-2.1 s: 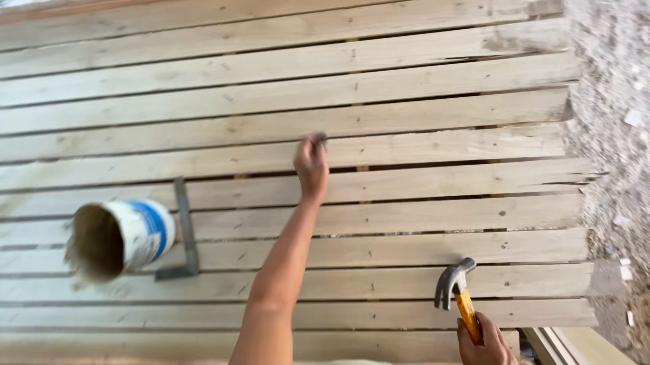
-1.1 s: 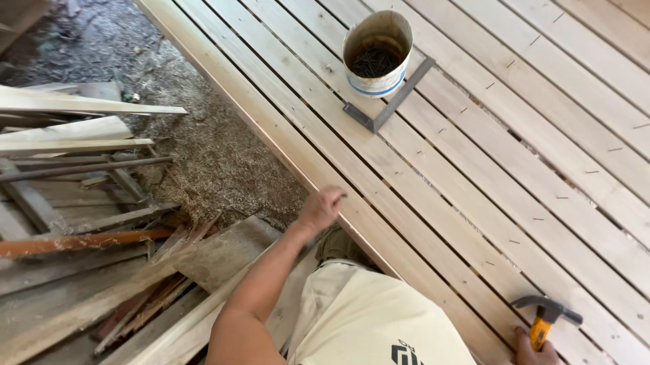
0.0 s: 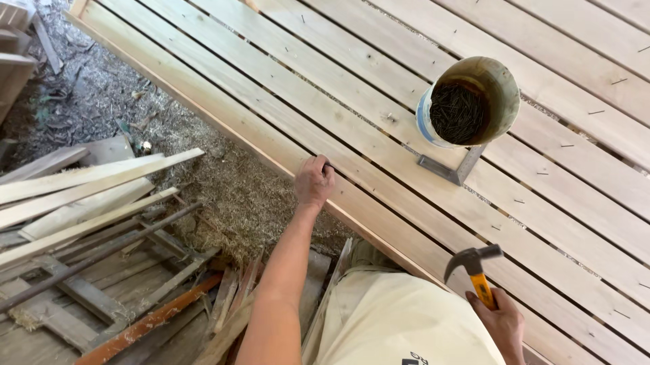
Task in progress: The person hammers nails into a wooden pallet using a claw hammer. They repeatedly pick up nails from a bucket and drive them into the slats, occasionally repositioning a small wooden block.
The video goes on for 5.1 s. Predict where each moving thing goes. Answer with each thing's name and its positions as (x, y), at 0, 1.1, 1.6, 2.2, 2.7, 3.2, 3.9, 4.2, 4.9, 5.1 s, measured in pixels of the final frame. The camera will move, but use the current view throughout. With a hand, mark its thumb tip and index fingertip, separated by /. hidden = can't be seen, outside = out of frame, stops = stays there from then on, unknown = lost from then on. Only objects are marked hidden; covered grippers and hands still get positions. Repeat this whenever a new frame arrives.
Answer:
claw hammer with yellow and black handle: (479, 282) (460, 300) (420, 288) (393, 286) (374, 263) (358, 250) (366, 227) (425, 181) (419, 150) (437, 142)
small bunch of dark nails: (326, 166) (283, 88) (303, 83) (323, 130) (328, 121) stops
left hand: (325, 164)/(326, 166) (287, 86)/(287, 89) (310, 75)/(304, 79) (335, 122)/(332, 119) stops
right hand: (469, 296)/(482, 301) (443, 303)/(441, 311) (405, 285)/(403, 294) (381, 277)/(377, 281) (360, 262)/(359, 266) (345, 248)/(350, 247) (356, 227)/(357, 228) (409, 183)/(407, 182) (411, 150)/(422, 152) (422, 143)/(429, 147)

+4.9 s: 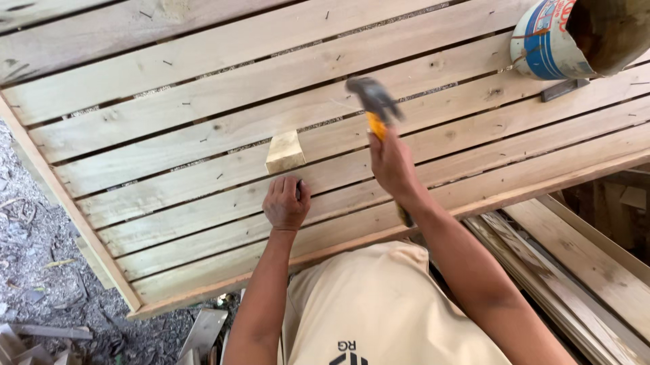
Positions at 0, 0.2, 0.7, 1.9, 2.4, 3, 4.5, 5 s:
claw hammer with yellow and black handle: (378, 124) (384, 105) (403, 131) (366, 111) (431, 188) (427, 224) (255, 220) (297, 174)
small wedge-shaped wooden block: (285, 151) (285, 151) (285, 151) (285, 151) (285, 151) (302, 92) (226, 172) (223, 179)
small bunch of dark nails: (300, 190) (300, 184) hidden hidden (306, 154) hidden hidden hidden
left hand: (302, 178)/(298, 182) (300, 177)/(296, 181) (311, 177)/(313, 168) (325, 136)/(320, 102) (311, 150)/(307, 138) (315, 111)/(315, 101) (226, 178)/(219, 159) (220, 184)/(217, 163)
right hand: (374, 132)/(382, 122) (375, 120)/(383, 115) (397, 143)/(402, 147) (366, 128)/(378, 127) (425, 198)/(428, 182) (420, 239)/(424, 246) (278, 244)/(280, 221) (298, 194)/(302, 173)

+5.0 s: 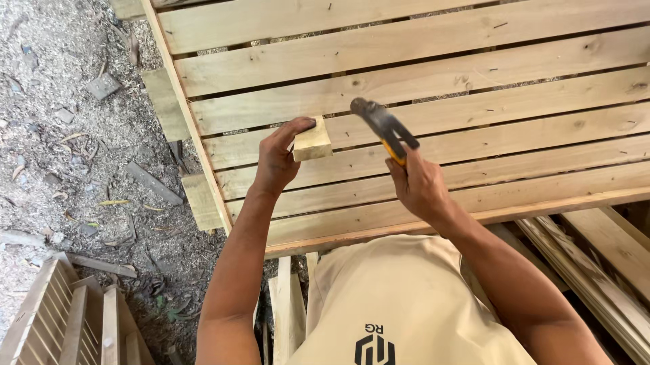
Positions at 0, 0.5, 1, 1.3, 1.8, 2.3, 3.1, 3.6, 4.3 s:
claw hammer with yellow and black handle: (390, 144) (374, 121) (368, 120) (414, 156) (431, 196) (422, 197) (383, 136) (347, 105) (387, 147)
small wedge-shaped wooden block: (312, 140) (311, 147) (309, 147) (310, 141) (172, 130) (269, 136) (287, 135) (285, 134) (276, 144)
left hand: (307, 144)/(311, 123) (298, 148)/(309, 122) (301, 144)/(308, 121) (302, 145)/(311, 122) (203, 129)/(182, 108) (273, 134)/(281, 114) (284, 138)/(289, 117) (281, 136)/(288, 116) (275, 141)/(280, 123)
right hand: (388, 165)/(396, 144) (373, 130)/(385, 125) (368, 128)/(380, 124) (410, 171)/(417, 159) (426, 208)/(431, 199) (420, 209)/(424, 195) (379, 149)/(385, 126) (346, 120)/(359, 118) (383, 161)/(389, 146)

